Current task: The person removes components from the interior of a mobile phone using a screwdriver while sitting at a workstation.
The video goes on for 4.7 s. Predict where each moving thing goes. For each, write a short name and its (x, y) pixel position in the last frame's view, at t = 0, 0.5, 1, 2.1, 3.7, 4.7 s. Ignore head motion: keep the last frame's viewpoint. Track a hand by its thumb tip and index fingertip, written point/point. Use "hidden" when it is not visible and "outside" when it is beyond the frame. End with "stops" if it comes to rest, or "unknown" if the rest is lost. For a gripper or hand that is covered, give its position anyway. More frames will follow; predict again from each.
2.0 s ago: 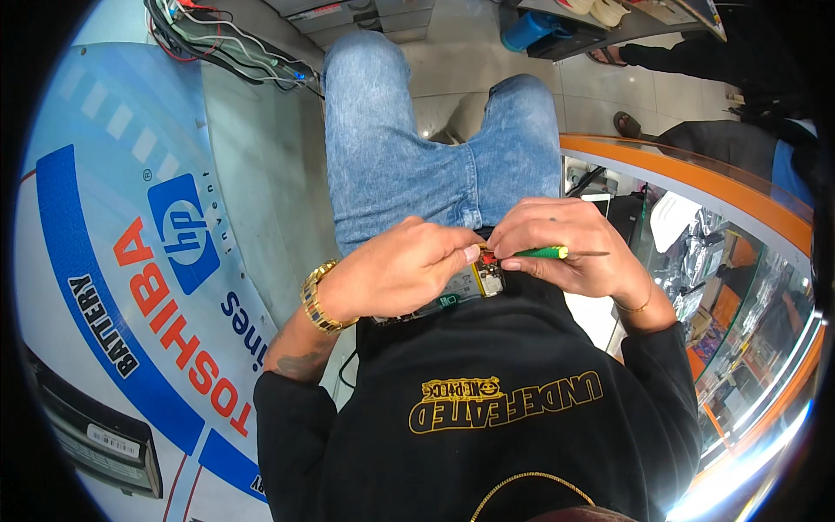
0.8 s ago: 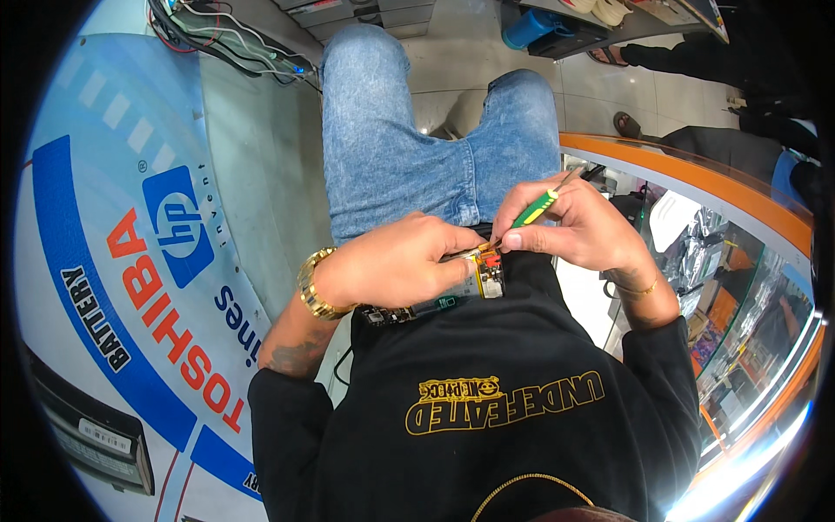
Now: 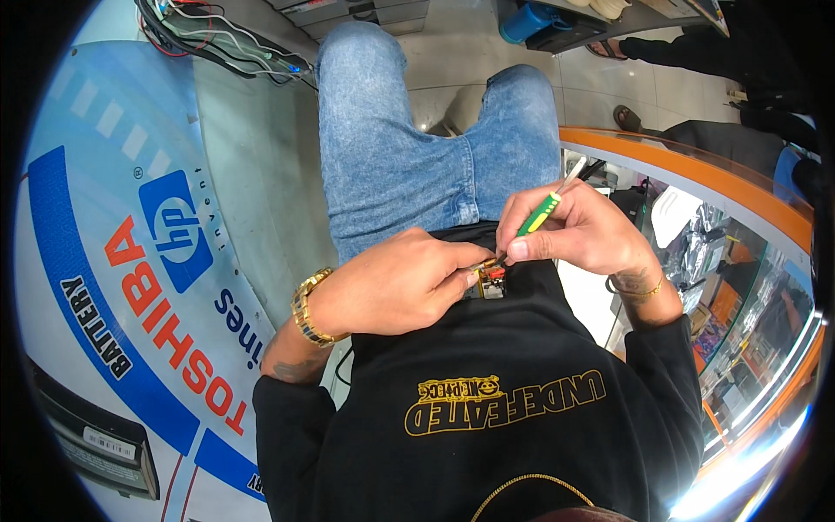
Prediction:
opened smartphone with exposed battery: (480, 284) (481, 282) (480, 284) (465, 287) (446, 292) (446, 287)
green and yellow screwdriver tool: (539, 215) (538, 209) (538, 217) (534, 237) (534, 214) (540, 236)
left hand: (473, 279)/(490, 264) (474, 276)/(486, 262) (462, 278)/(475, 268) (446, 277)/(470, 266) (455, 258)/(459, 250) (462, 290)/(459, 273)
right hand: (509, 253)/(507, 251) (510, 243)/(505, 243) (507, 250)/(502, 248) (503, 254)/(501, 252) (508, 234)/(497, 236) (509, 268)/(499, 262)

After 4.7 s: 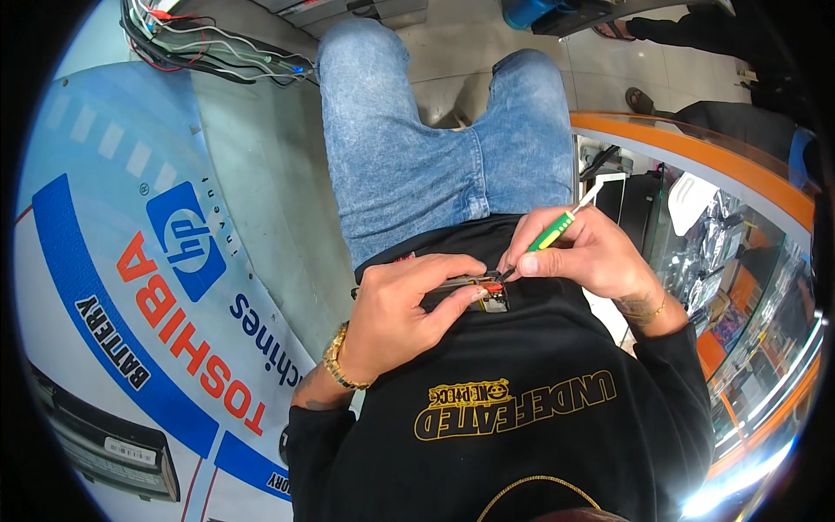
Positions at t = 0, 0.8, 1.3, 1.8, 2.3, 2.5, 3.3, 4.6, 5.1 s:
opened smartphone with exposed battery: (457, 287) (454, 290) (441, 281) (441, 276) (453, 268) (454, 271) (428, 247) (443, 255) (447, 261)
green and yellow screwdriver tool: (552, 232) (537, 250) (528, 227) (551, 282) (533, 209) (533, 186) (505, 151) (514, 234) (529, 245)
left hand: (473, 289)/(470, 272) (447, 296)/(476, 293) (415, 272)/(434, 263) (416, 260)/(416, 253) (426, 254)/(438, 245) (435, 253)/(445, 243) (413, 215)/(419, 193) (421, 217)/(424, 190) (425, 228)/(430, 196)
right hand: (520, 267)/(510, 260) (501, 284)/(500, 273) (484, 254)/(474, 248) (490, 282)/(491, 267) (492, 243)/(500, 240) (489, 224)/(491, 224) (470, 169)/(463, 174) (472, 220)/(474, 205) (479, 226)/(483, 213)

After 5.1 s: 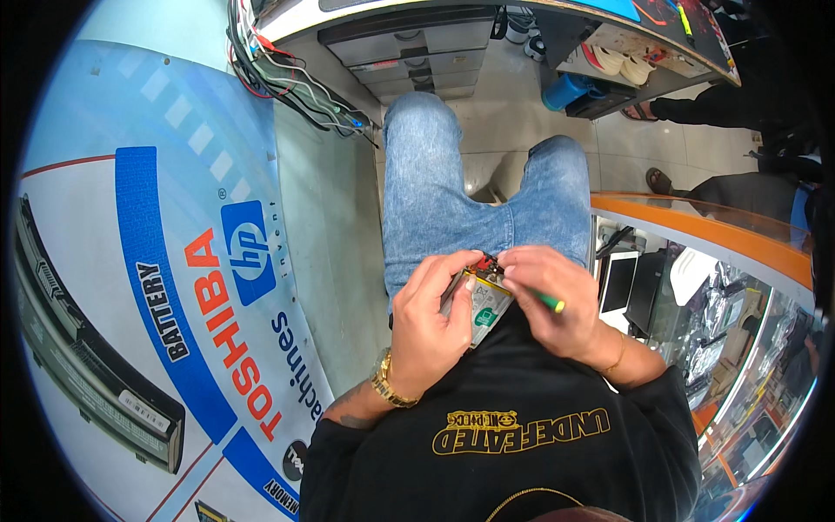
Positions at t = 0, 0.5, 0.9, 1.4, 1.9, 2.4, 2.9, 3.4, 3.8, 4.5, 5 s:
opened smartphone with exposed battery: (480, 307) (484, 312) (490, 333) (481, 309) (478, 275) (466, 290) (465, 296) (470, 284) (481, 271) (484, 277) (487, 281)
green and yellow screwdriver tool: (545, 299) (570, 286) (586, 392) (584, 333) (573, 246) (573, 229) (571, 228) (573, 252) (513, 263) (511, 278) (519, 261)
left hand: (466, 280)/(474, 255) (471, 288)/(485, 268) (473, 331)/(488, 329) (460, 328)/(456, 321) (451, 273)/(442, 239) (471, 251)/(473, 209) (470, 250)/(476, 219) (472, 246)/(480, 224) (471, 250)/(461, 213) (477, 268)/(466, 222) (481, 270)/(472, 226)
right hand: (508, 283)/(513, 272) (528, 284)/(527, 277) (530, 369)/(540, 352) (527, 343)/(537, 318) (533, 257)/(527, 247) (545, 233)/(539, 229) (546, 234)/(537, 230) (561, 248)/(550, 240) (485, 248)/(493, 235) (487, 259)/(491, 244) (495, 254)/(499, 246)

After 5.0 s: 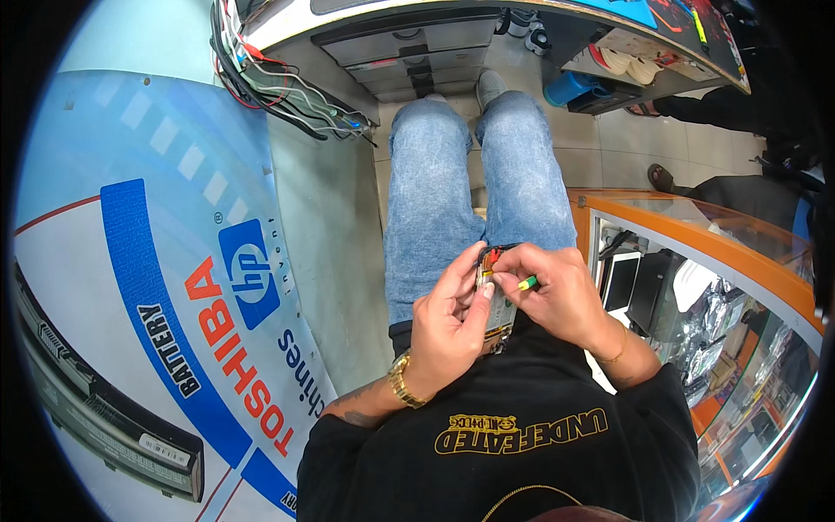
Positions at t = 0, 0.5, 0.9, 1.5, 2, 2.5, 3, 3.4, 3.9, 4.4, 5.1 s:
opened smartphone with exposed battery: (494, 303) (497, 297) (489, 327) (490, 344) (490, 343) (490, 346) (490, 330) (516, 313) (524, 324) (517, 334) (524, 334)
green and yellow screwdriver tool: (527, 283) (554, 282) (615, 272) (580, 297) (582, 308) (569, 320) (564, 287) (583, 278) (594, 300) (596, 324) (595, 332)
left hand: (488, 291)/(479, 245) (484, 284)/(479, 242) (483, 292)/(496, 269) (496, 337)/(504, 309) (495, 334)/(503, 310) (498, 334)/(506, 312) (492, 305)/(497, 290) (498, 300)/(498, 267) (487, 319)/(493, 293) (493, 335)/(500, 309) (503, 333)/(502, 310)
right hand: (502, 276)/(507, 268) (518, 272)/(520, 257) (657, 238)/(587, 258) (550, 315)/(548, 307) (545, 322)/(544, 316) (537, 329)/(536, 318) (542, 291)/(537, 286) (541, 292)/(539, 285) (546, 313)/(551, 301) (548, 334)/(551, 317) (544, 340)/(549, 321)

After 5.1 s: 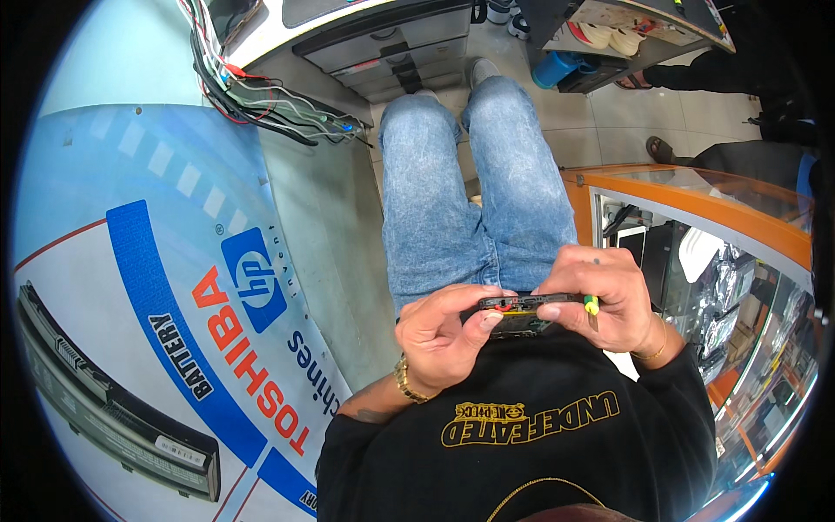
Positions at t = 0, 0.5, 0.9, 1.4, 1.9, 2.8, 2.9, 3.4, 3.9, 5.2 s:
opened smartphone with exposed battery: (519, 313) (520, 306) (519, 304) (510, 280) (487, 278) (511, 165) (514, 168) (513, 170) (497, 209) (427, 263)
green and yellow screwdriver tool: (591, 305) (591, 301) (587, 301) (573, 260) (549, 292) (610, 160) (604, 154) (604, 156) (664, 192) (509, 323)
left hand: (499, 314)/(496, 292) (490, 312)/(489, 287) (493, 299)/(495, 281) (480, 272)/(480, 255) (477, 196)/(498, 205) (454, 111)/(490, 111) (458, 117)/(498, 118) (457, 123)/(493, 122) (447, 152)/(468, 145) (360, 288)/(401, 108)
right hand: (539, 317)/(543, 297) (542, 308)/(544, 291) (538, 305)/(540, 288) (527, 272)/(528, 251) (535, 273)/(519, 260) (558, 149)/(541, 154) (549, 148)/(536, 154) (545, 155)/(541, 166) (666, 158)/(598, 162) (453, 347)/(445, 221)

